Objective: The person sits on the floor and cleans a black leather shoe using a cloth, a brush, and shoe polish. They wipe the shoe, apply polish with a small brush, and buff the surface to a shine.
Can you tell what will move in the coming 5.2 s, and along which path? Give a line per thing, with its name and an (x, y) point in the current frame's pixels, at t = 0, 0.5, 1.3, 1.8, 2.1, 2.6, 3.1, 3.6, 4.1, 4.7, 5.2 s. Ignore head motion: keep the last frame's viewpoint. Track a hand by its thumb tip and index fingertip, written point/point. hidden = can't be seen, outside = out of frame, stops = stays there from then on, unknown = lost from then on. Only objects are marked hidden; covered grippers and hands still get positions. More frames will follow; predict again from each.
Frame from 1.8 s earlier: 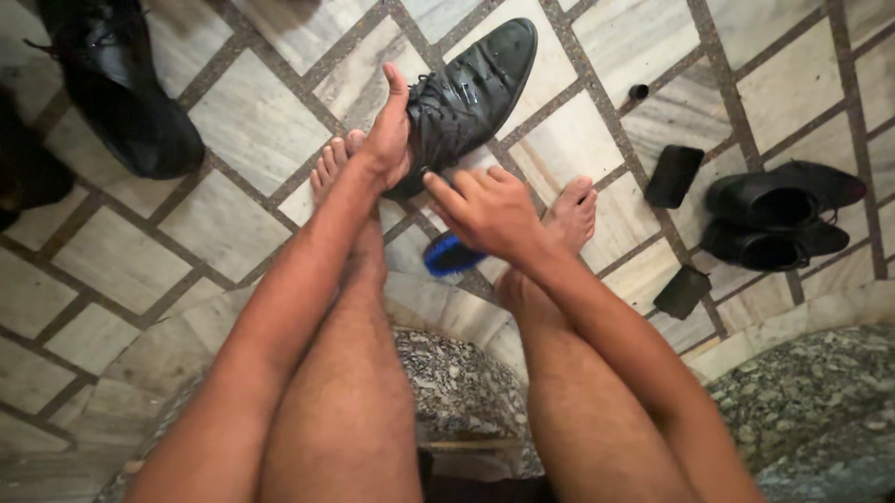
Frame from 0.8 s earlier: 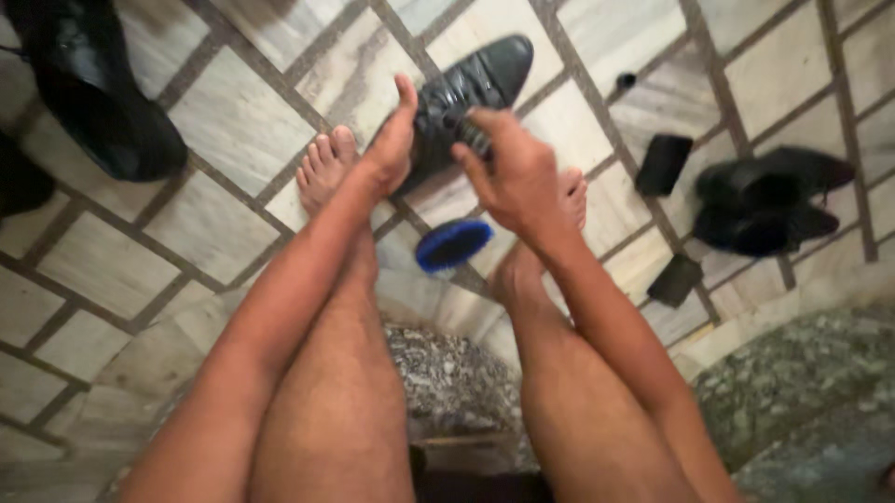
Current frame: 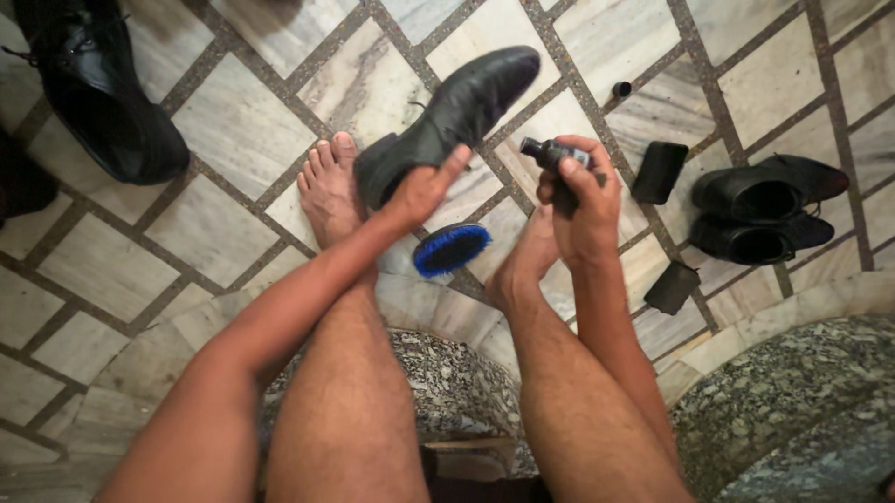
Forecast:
black leather lace-up shoe: (447, 123) (461, 143) (466, 138) (468, 139) (460, 138) (484, 146) (471, 107) (451, 121) (449, 132) (450, 123) (465, 146)
small dark polish bottle: (557, 155) (539, 209) (592, 185) (557, 188) (560, 209) (626, 157) (640, 155) (588, 177) (601, 128) stops
small dark polishing sponge: (565, 197) hidden hidden hidden hidden hidden (628, 202) (573, 218) (582, 208) (598, 191) (555, 142)
left hand: (458, 151)/(452, 128) (495, 190)/(500, 154) (492, 186)/(506, 145) (504, 189)/(510, 161) (493, 184)/(500, 157) (513, 205)/(512, 163) (447, 151)/(451, 123) (406, 115)/(443, 114) (422, 106)/(450, 116) (408, 116)/(459, 111) (423, 144)/(479, 144)
right hand: (569, 166)/(564, 145) (516, 210)/(544, 179) (564, 182)/(590, 155) (544, 195)/(563, 172) (553, 220)/(559, 189) (621, 158)/(637, 145) (647, 174)/(653, 152) (612, 189)/(573, 173) (583, 130)/(606, 113) (629, 211)/(618, 151) (515, 164)/(572, 109)

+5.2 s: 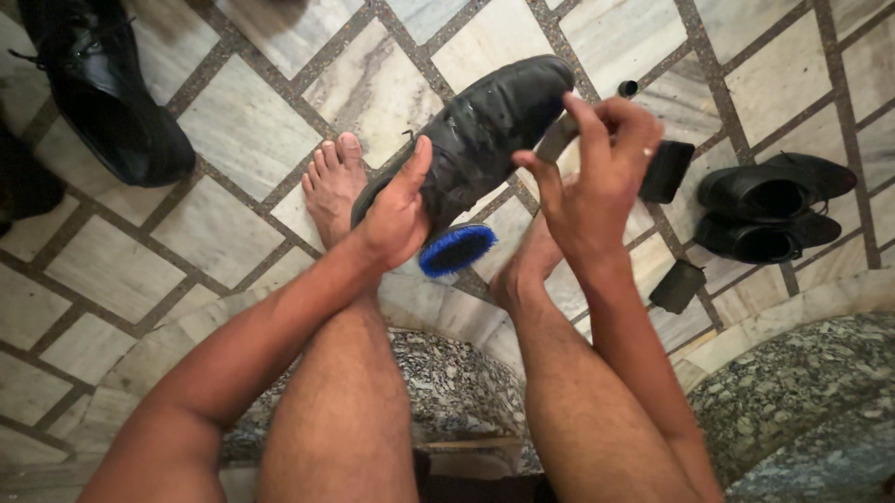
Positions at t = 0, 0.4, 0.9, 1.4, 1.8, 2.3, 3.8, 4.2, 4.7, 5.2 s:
black leather lace-up shoe: (464, 142) (458, 143) (456, 150) (452, 152) (460, 160) (453, 142) (457, 133) (461, 128) (450, 98) (451, 102)
small dark polishing sponge: (555, 138) (528, 128) (461, 180) (503, 139) (537, 105) hidden (530, 148) hidden hidden hidden
left hand: (421, 142)/(478, 141) (433, 160)/(473, 145) (411, 151)/(467, 154) (409, 150)/(473, 143) (433, 158)/(481, 171) (416, 158)/(470, 150) (396, 149)/(445, 139) (429, 162)/(404, 111) (396, 154)/(358, 102) (382, 162)/(362, 115)
right hand: (514, 161)/(572, 104) (510, 157)/(542, 96) (461, 196)/(457, 171) (545, 110)/(533, 79) (533, 95)/(542, 77) (500, 145)/(503, 125) (528, 155)/(533, 128) (518, 163)/(503, 144) (446, 215)/(424, 202) (452, 185)/(438, 175)

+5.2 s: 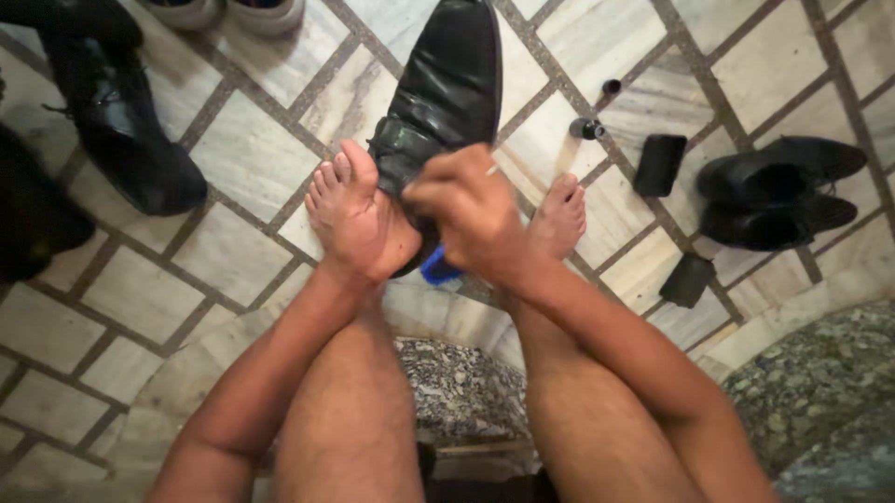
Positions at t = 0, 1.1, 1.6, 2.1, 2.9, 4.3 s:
black leather lace-up shoe: (434, 123) (398, 122) (393, 131) (421, 120) (408, 156) (444, 154)
left hand: (375, 183)/(351, 141) (316, 135)/(385, 110) (323, 147)/(383, 120) (377, 155)/(402, 150) (400, 173)/(425, 170) (420, 202)/(375, 172)
right hand: (433, 198)/(416, 189) (433, 215)/(411, 204) (453, 164)/(443, 152) (471, 160)/(473, 142) (441, 198)/(430, 189) (433, 195)/(429, 174)

